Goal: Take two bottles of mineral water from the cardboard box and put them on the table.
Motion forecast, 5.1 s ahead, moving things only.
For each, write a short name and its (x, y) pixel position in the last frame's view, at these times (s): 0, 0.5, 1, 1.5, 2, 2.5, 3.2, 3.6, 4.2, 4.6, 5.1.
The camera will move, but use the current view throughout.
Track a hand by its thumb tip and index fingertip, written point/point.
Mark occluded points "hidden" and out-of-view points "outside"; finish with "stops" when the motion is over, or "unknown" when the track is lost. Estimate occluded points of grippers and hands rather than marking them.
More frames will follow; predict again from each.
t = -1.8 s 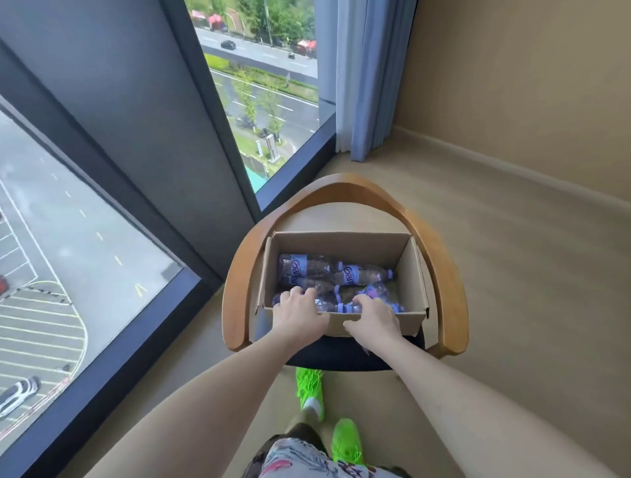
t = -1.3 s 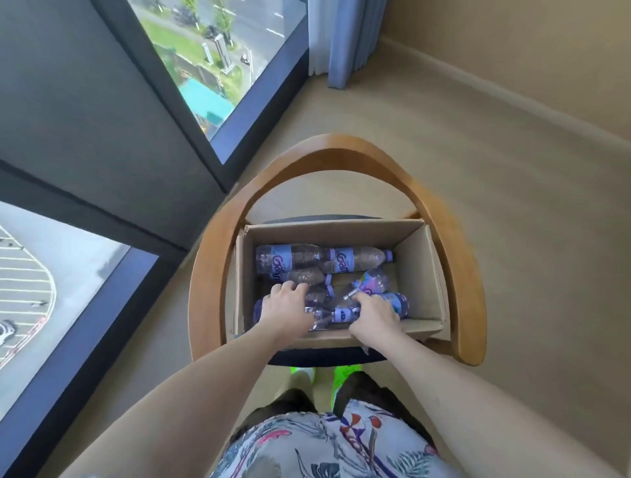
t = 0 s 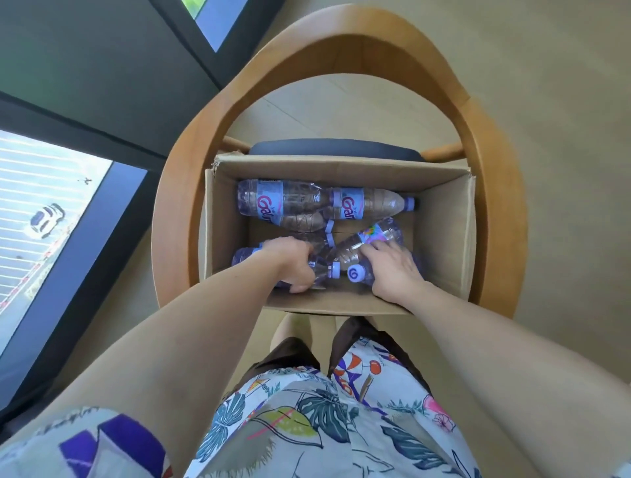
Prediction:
Ganten water bottle with blue cap: (291, 268) (279, 254) (301, 173) outside outside outside outside outside outside outside outside
Ganten water bottle with colorful label: (380, 270) (362, 246) (412, 175) outside outside outside outside outside outside outside outside
left hand: (294, 290)/(303, 266) (310, 257)/(301, 237) (343, 129)/(333, 133) outside unknown
right hand: (374, 279)/(364, 256) (362, 253)/(353, 218) (457, 89)/(378, 132) outside unknown

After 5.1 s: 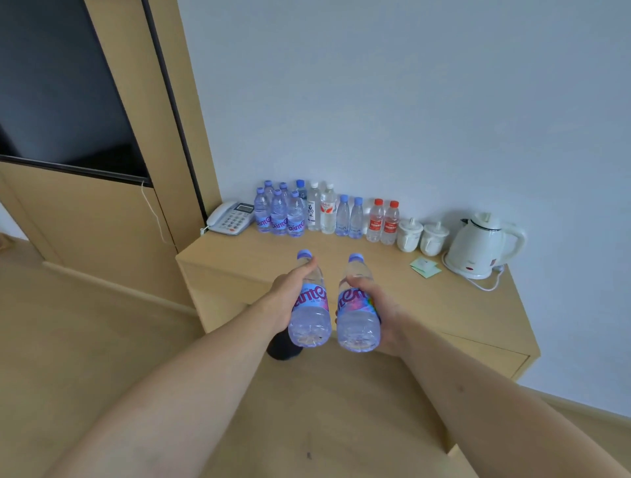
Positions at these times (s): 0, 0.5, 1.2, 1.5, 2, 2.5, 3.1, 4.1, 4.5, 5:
Ganten water bottle with blue cap: (310, 303) (312, 229) (317, 189) (310, 183) (301, 184) (301, 187) (301, 186) (296, 187) stops
Ganten water bottle with colorful label: (358, 306) (341, 230) (334, 202) (325, 200) (319, 198) (318, 199) (318, 198) (314, 196) stops
left hand: (324, 258)/(322, 282) (319, 224)/(310, 233) (329, 213)/(323, 206) (320, 215)/(316, 206) (312, 215)/(315, 204) (310, 213)/(315, 203) (311, 214)/(314, 202) (310, 214)/(314, 202) (324, 197)/(333, 191) (374, 221)/(384, 216)
right hand: (343, 284)/(341, 293) (335, 223)/(333, 230) (331, 208)/(334, 213) (322, 214)/(330, 211) (323, 217)/(327, 210) (323, 215)/(328, 209) (322, 214)/(331, 205) (322, 211)/(329, 205) (325, 210)/(340, 201) (373, 231)/(400, 222)

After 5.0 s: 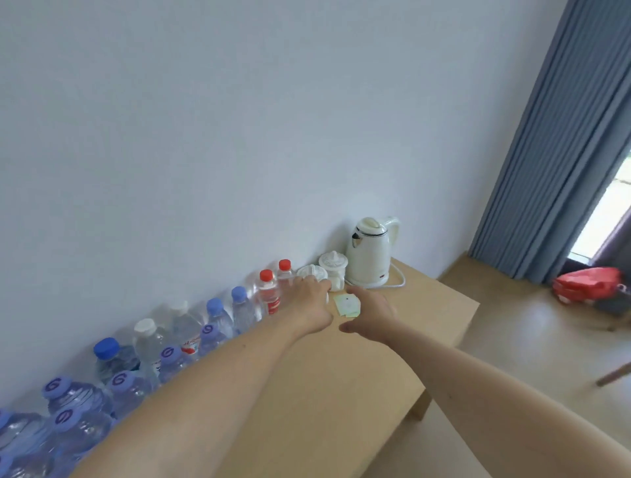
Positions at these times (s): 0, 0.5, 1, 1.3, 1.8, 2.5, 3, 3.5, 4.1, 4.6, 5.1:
left hand: (327, 312)/(326, 294) (568, 342)/(551, 312) outside outside outside outside outside outside outside outside outside
right hand: (338, 326)/(347, 287) (573, 355)/(586, 321) outside outside outside outside outside outside outside outside outside

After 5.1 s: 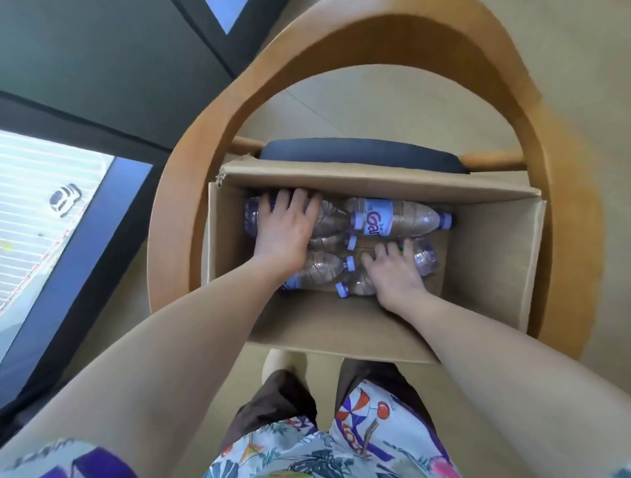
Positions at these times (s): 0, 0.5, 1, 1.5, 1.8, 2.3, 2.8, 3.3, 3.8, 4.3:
Ganten water bottle with colorful label: (296, 217) (307, 260) (284, 267) outside outside outside outside outside outside outside
Ganten water bottle with colorful label: (386, 273) (404, 282) (388, 278) (125, 398) outside outside outside outside outside outside
left hand: (293, 245)/(310, 194) (308, 284)/(304, 248) (304, 294)/(290, 257) outside outside unknown
right hand: (385, 280)/(372, 262) (399, 299)/(397, 267) (354, 294)/(378, 251) outside/(84, 377) outside outside outside outside outside outside

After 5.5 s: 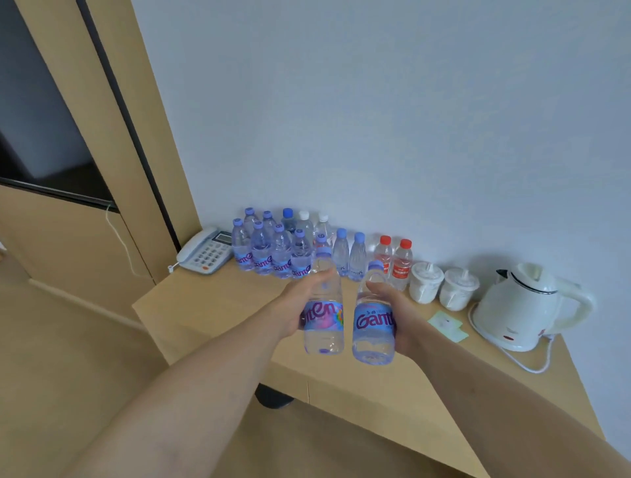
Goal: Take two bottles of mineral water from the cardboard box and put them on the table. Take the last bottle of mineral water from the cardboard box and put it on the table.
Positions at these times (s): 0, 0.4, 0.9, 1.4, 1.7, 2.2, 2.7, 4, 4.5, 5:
Ganten water bottle with colorful label: (322, 309) (328, 285) (345, 262) (346, 265) (343, 263) (341, 263) (341, 261) (333, 249) hidden hidden
Ganten water bottle with colorful label: (374, 316) (368, 303) (371, 280) (369, 274) (367, 274) (365, 273) (366, 272) (367, 269) (367, 269) hidden
left hand: (338, 272)/(337, 287) (343, 270)/(332, 263) (360, 255)/(341, 244) (358, 253)/(334, 247) (353, 254)/(344, 249) (346, 251)/(344, 249) (350, 249)/(346, 244) (432, 302)/(446, 274) outside unknown
right hand: (363, 287)/(359, 301) (352, 270)/(358, 277) (357, 268)/(372, 258) (357, 260)/(370, 259) (357, 266)/(368, 258) (359, 266)/(372, 256) (363, 264)/(370, 257) (425, 330)/(469, 316) outside unknown

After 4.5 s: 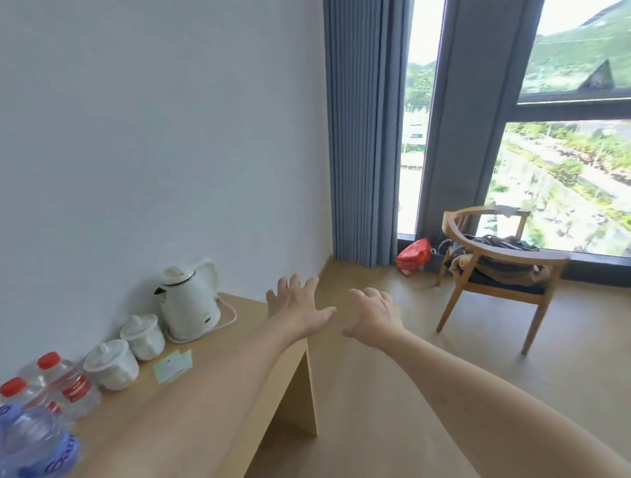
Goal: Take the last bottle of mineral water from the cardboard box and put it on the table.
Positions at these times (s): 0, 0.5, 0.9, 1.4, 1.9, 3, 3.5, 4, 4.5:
left hand: (335, 306)/(314, 279) (523, 295)/(498, 267) outside/(620, 276) outside outside outside outside outside outside
right hand: (340, 328)/(348, 294) (521, 312)/(534, 283) outside outside outside outside outside outside outside

